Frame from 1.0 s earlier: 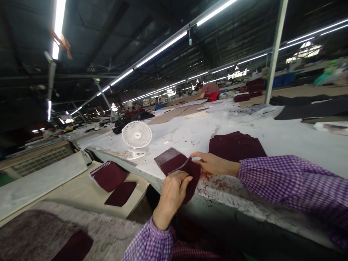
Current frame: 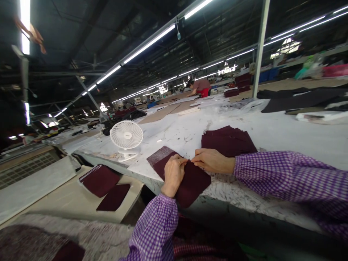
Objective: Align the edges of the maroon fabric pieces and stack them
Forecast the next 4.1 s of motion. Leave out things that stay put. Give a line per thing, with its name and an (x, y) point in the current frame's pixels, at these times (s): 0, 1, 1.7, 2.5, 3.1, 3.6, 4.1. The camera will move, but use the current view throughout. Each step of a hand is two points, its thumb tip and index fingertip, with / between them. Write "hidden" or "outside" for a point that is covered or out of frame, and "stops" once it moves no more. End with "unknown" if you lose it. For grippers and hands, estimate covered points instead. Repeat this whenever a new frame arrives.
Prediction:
maroon fabric piece: (191, 183) (184, 185) (175, 191) (172, 194) (188, 177) (223, 140) (223, 140)
left hand: (185, 162)/(189, 161) (172, 170)/(176, 171) (171, 172)/(174, 171) (162, 176)/(166, 178) (171, 185)/(168, 176) (164, 177)/(166, 179) (176, 167)/(174, 164)
right hand: (195, 163)/(195, 166) (194, 162)/(187, 164) (191, 165)/(175, 170) (182, 166)/(167, 172) (193, 156)/(195, 156) (190, 158)/(183, 157) (180, 161)/(178, 161)

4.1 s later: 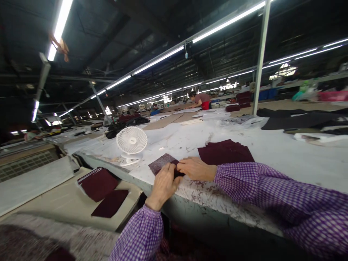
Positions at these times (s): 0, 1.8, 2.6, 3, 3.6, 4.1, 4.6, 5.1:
maroon fabric piece: (166, 163) (141, 173) (187, 190) (191, 191) (193, 190) (186, 191) (181, 194) (180, 195)
left hand: (178, 176)/(176, 172) (147, 167)/(149, 166) (186, 169)/(187, 167) (186, 171)/(190, 169) (188, 170)/(190, 174) (172, 178)/(176, 180) (171, 179)/(174, 180) (165, 182)/(168, 181)
right hand: (182, 169)/(180, 170) (176, 164)/(176, 167) (195, 178)/(184, 165) (198, 173)/(196, 174) (195, 170)/(190, 170) (196, 172)/(188, 173) (190, 174)/(175, 177) (188, 174)/(171, 179)

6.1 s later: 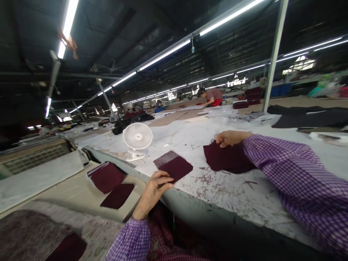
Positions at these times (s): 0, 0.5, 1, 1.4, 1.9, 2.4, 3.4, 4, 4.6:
maroon fabric piece: (227, 157) (228, 157) (231, 156) (228, 150) stops
maroon fabric piece: (173, 165) (173, 166) (174, 169) (173, 167) (172, 165) (126, 174) (189, 184) (194, 189) (194, 189)
left hand: (173, 184)/(175, 180) (165, 176)/(167, 180) (182, 186)/(175, 177) (173, 177)/(174, 180) (175, 169)/(176, 170) (123, 163)/(126, 163) (179, 164)/(178, 162) (186, 168)/(191, 167) (189, 170)/(192, 173)
right hand: (223, 146)/(218, 144) (223, 151)/(220, 144) (226, 144)/(228, 142) (214, 139)/(211, 140) (182, 171)/(180, 172) (185, 173)/(184, 173) (195, 174)/(186, 159) (199, 172)/(196, 172) (200, 164)/(194, 163)

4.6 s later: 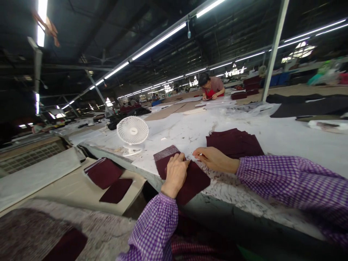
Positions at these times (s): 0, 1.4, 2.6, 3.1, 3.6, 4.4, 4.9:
maroon fabric piece: (192, 182) (170, 190) (166, 194) (173, 188) (220, 150) (228, 145) (228, 145)
left hand: (187, 164)/(190, 165) (169, 170)/(174, 169) (161, 170)/(165, 172) (165, 171)/(168, 170) (166, 176)/(167, 176) (176, 162)/(178, 165) (162, 156)/(163, 160)
right hand: (198, 157)/(192, 156) (191, 163)/(179, 166) (184, 164)/(168, 171) (186, 165)/(187, 163) (219, 135)/(216, 130) (181, 154)/(178, 156) (180, 165)/(175, 159)

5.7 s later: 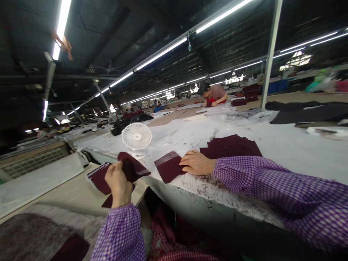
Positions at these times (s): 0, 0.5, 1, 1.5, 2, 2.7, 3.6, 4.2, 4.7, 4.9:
maroon fabric piece: (226, 149) (226, 149) (226, 149) (224, 155) (228, 156) (226, 149) stops
maroon fabric piece: (132, 168) (163, 162) (191, 183) (193, 183) (193, 185) stops
left hand: (123, 163)/(122, 164) (155, 156)/(157, 158) (180, 166)/(177, 160) (186, 166)/(188, 165) (183, 168)/(186, 165) (184, 168)/(184, 164) (188, 166)/(192, 168) (186, 168)/(190, 168) (173, 173)/(177, 174) (172, 175)/(176, 175)
right hand: (184, 169)/(180, 166) (178, 160)/(174, 180) (189, 181)/(188, 177) (224, 148)/(222, 146) (212, 146)/(211, 149) (192, 179)/(188, 173) (196, 177)/(193, 170) (192, 174)/(188, 167) (191, 173)/(187, 171) (186, 177)/(182, 173)

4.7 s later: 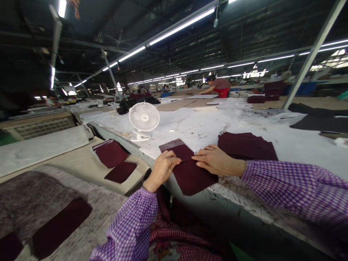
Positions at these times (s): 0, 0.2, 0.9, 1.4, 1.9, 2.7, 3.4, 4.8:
maroon fabric piece: (194, 177) (193, 177) (192, 179) (190, 178) (192, 177) (199, 171) (253, 148) (253, 148)
left hand: (179, 160)/(183, 162) (178, 162)/(181, 162) (168, 163)/(172, 163) (167, 162)/(174, 155) (173, 163)/(173, 165) (179, 156)/(179, 158) (188, 159)/(189, 161) unknown
right hand: (197, 163)/(193, 160) (192, 167)/(188, 161) (186, 172)/(175, 162) (185, 173)/(172, 156) (192, 171)/(185, 159) (196, 157)/(196, 156) (241, 131)/(239, 129) (192, 158)/(192, 159)

